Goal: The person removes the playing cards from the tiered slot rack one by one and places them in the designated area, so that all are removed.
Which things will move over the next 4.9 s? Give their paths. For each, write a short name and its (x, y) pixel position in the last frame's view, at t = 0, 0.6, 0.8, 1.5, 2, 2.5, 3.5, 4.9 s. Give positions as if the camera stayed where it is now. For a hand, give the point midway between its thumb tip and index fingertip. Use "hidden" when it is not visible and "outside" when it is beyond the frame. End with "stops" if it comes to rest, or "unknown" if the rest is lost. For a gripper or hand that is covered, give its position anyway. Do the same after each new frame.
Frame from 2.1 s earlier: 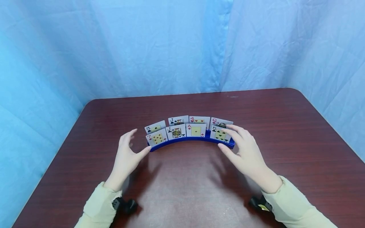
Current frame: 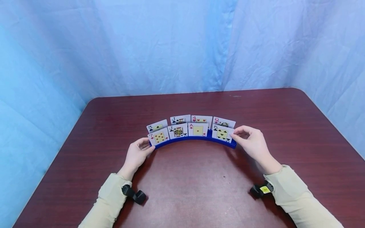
five of clubs playing card: (222, 134) (231, 131) (237, 129) (255, 125) (250, 129) (248, 131) (244, 134) (245, 135)
right hand: (234, 134) (242, 128) (249, 125) (265, 120) (259, 123) (254, 126) (254, 130) (260, 118)

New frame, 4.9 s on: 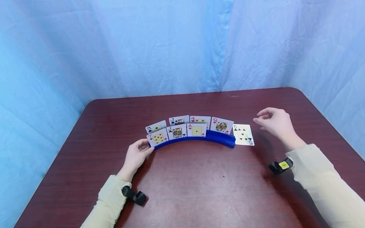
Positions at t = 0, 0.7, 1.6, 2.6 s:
right hand: (258, 118) (243, 121) (214, 132) unknown

